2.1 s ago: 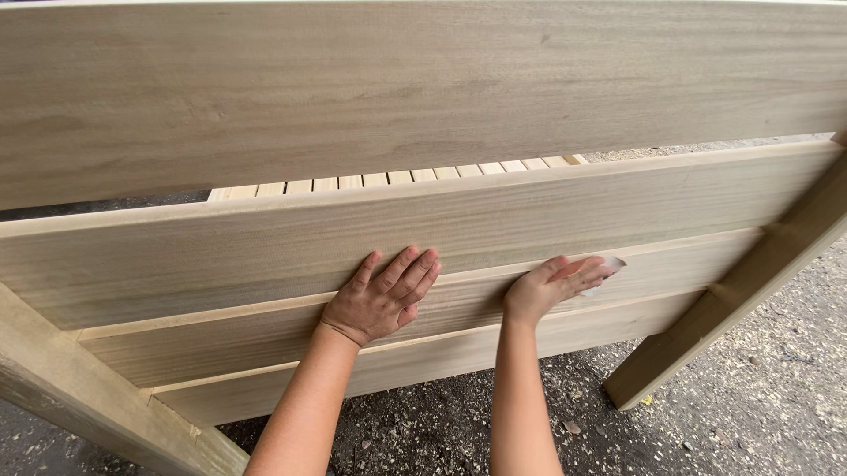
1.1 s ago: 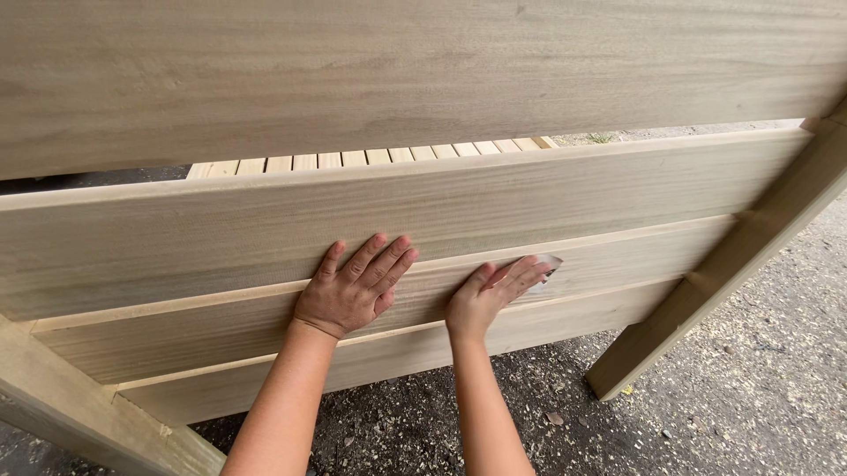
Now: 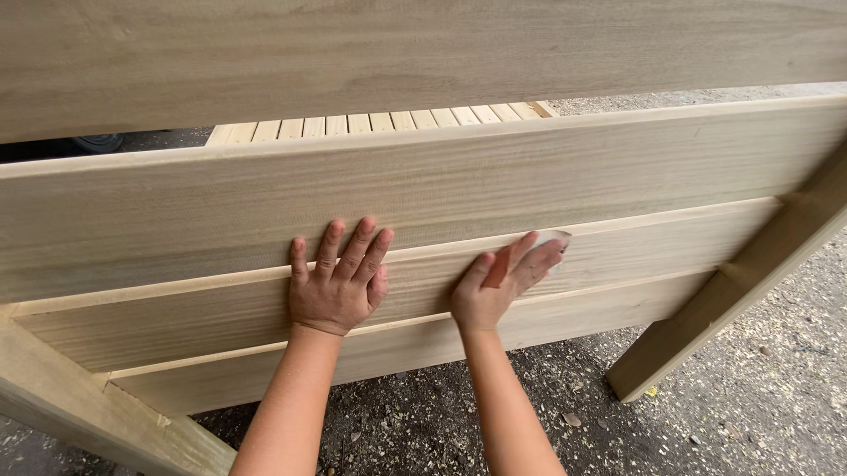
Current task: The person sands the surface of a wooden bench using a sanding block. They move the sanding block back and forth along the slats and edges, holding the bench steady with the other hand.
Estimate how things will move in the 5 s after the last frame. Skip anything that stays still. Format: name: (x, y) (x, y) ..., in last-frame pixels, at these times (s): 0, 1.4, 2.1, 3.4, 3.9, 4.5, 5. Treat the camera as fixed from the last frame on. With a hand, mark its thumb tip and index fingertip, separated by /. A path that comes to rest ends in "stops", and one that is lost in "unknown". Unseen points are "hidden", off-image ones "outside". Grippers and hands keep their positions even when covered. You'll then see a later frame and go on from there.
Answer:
orange and white sandpaper sheet: (535, 253) (503, 277) (565, 277) (568, 278) (502, 290) (583, 268) (608, 254)
right hand: (488, 257)/(533, 238) (470, 274)/(518, 264) (535, 270)/(568, 271) (530, 274)/(567, 275) (474, 285)/(520, 272) (556, 256)/(597, 254) (598, 234)/(633, 239)

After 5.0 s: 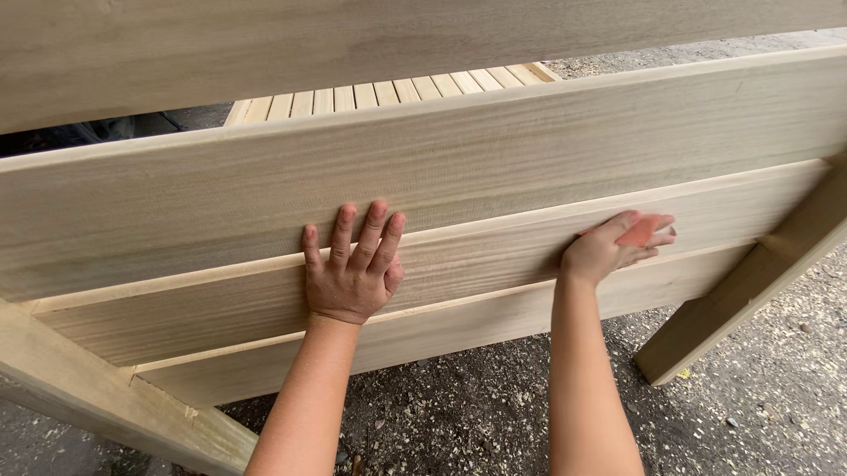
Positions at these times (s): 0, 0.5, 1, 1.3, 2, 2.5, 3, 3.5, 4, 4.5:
orange and white sandpaper sheet: (644, 231) (650, 217) (608, 224) (532, 255) (583, 261) (564, 263) (579, 238) (502, 249) (543, 268) (588, 260)
right hand: (633, 210)/(672, 214) (627, 207)/(666, 202) (580, 219)/(627, 204) (479, 258)/(533, 244) (549, 256)/(587, 250) (534, 256)/(578, 249) (537, 241)/(587, 224) (456, 262)/(488, 235) (502, 268)/(552, 256) (551, 257)/(592, 251)

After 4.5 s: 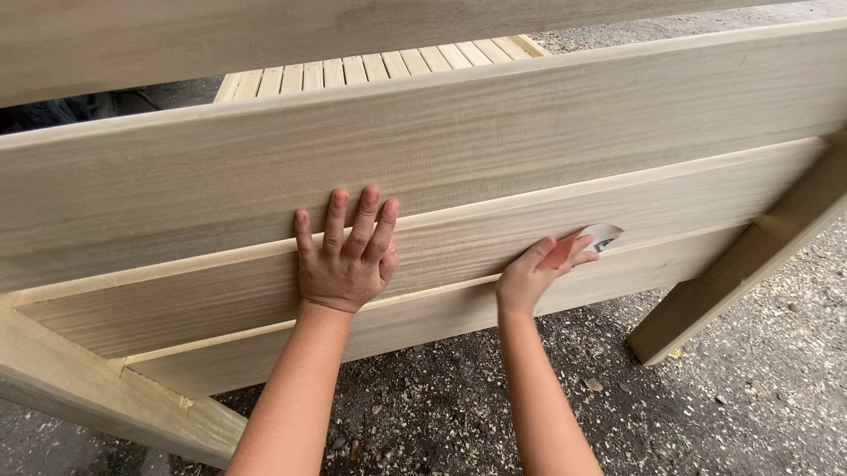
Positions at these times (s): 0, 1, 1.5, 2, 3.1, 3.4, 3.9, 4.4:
orange and white sandpaper sheet: (584, 243) (541, 249) (513, 269) (502, 265) (476, 237) (480, 218) (471, 249) (493, 204)
left hand: (383, 236)/(394, 201) (396, 226)/(405, 186) (395, 236)/(403, 195) (381, 236)/(390, 196) stops
right hand: (546, 241)/(587, 234) (503, 251)/(547, 242) (484, 259)/(537, 252) (476, 252)/(525, 245) (435, 244)/(456, 209) (438, 253)/(459, 219) (435, 259)/(435, 227) (444, 251)/(459, 216)

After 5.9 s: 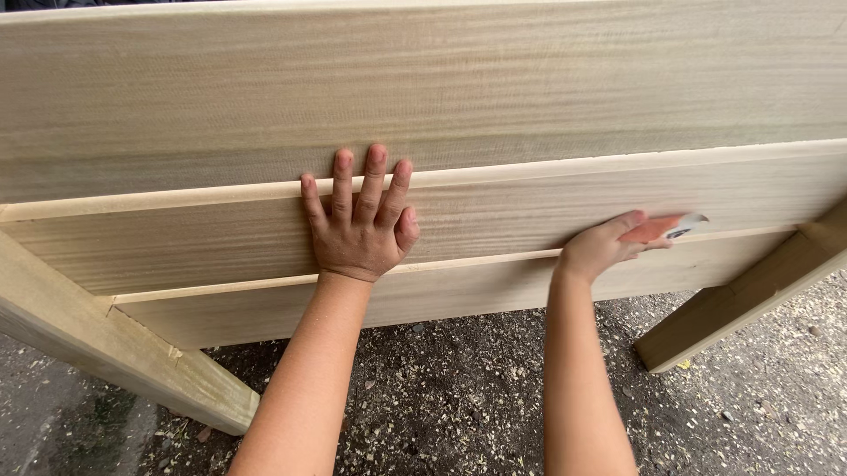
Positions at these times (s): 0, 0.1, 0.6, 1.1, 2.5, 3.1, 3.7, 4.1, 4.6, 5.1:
orange and white sandpaper sheet: (662, 229) (573, 233) (637, 207) (692, 197) (482, 178) (403, 242) (411, 208) (407, 207) (369, 205) (419, 220)
left hand: (409, 207)/(407, 164) (408, 206)/(406, 162) (410, 204)/(409, 161) (410, 205)/(410, 169) (374, 208)/(371, 164) (379, 256)/(375, 186) (459, 220)/(451, 174) (435, 235)/(434, 185) (395, 216)/(407, 180) (452, 208)/(478, 183)
right hand: (643, 214)/(679, 220) (526, 233)/(582, 228) (590, 203)/(647, 189) (662, 172)/(718, 176) (474, 194)/(464, 151) (417, 269)/(373, 232) (542, 160)/(556, 117) (535, 165)/(546, 124) (526, 163)/(534, 126) (529, 165)/(536, 127)

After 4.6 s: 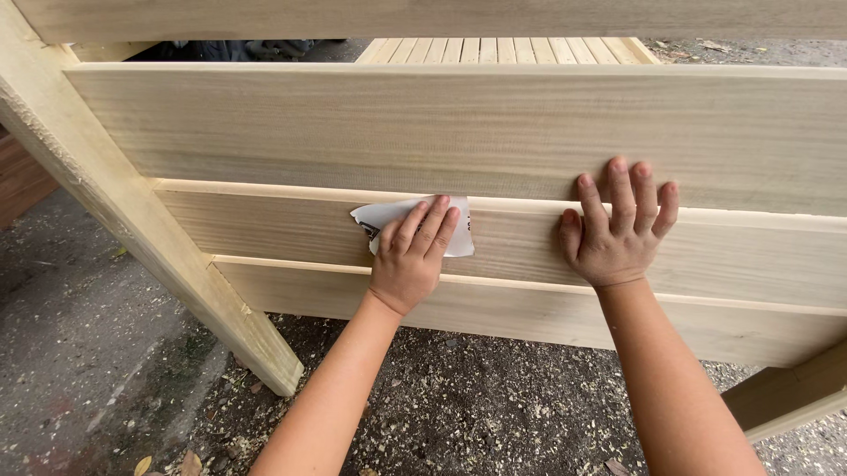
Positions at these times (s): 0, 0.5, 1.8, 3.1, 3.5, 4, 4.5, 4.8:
orange and white sandpaper sheet: (414, 226) (459, 246) (356, 216) (384, 255) (422, 248) (436, 260) (475, 272) (386, 260)
left hand: (437, 239)/(450, 209) (493, 240)/(519, 221) (380, 222)/(392, 189) (408, 261)/(438, 242) (452, 260)/(493, 257) (452, 275)/(498, 280) (486, 286)/(531, 286) (418, 268)/(449, 252)
right hand: (572, 208)/(584, 174) (573, 211)/(585, 175) (586, 212)/(589, 173) stops

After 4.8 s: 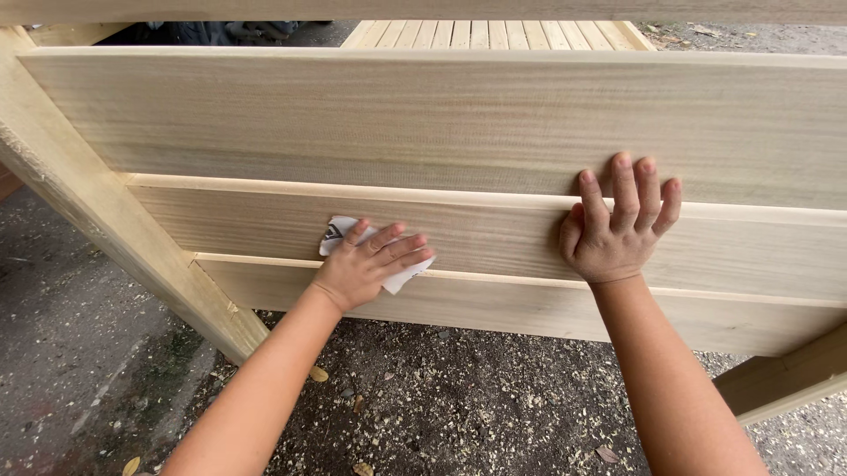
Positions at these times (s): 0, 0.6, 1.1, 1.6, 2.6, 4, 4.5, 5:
orange and white sandpaper sheet: (376, 253) (448, 230) (433, 273) (432, 248) (270, 221) (340, 218) (349, 213) (462, 223)
left hand: (409, 261)/(440, 244) (485, 235)/(496, 212) (473, 256)/(484, 227) (481, 242)/(469, 215) (284, 204)/(240, 198) (376, 210)/(371, 184) (392, 203)/(394, 174) (515, 218)/(519, 185)
right hand: (584, 206)/(585, 169) (590, 208)/(592, 166) (593, 210)/(596, 168) (592, 210)/(595, 169) (592, 210)/(595, 165) (588, 209)/(590, 165) (582, 219)/(587, 186) (578, 226)/(583, 194)

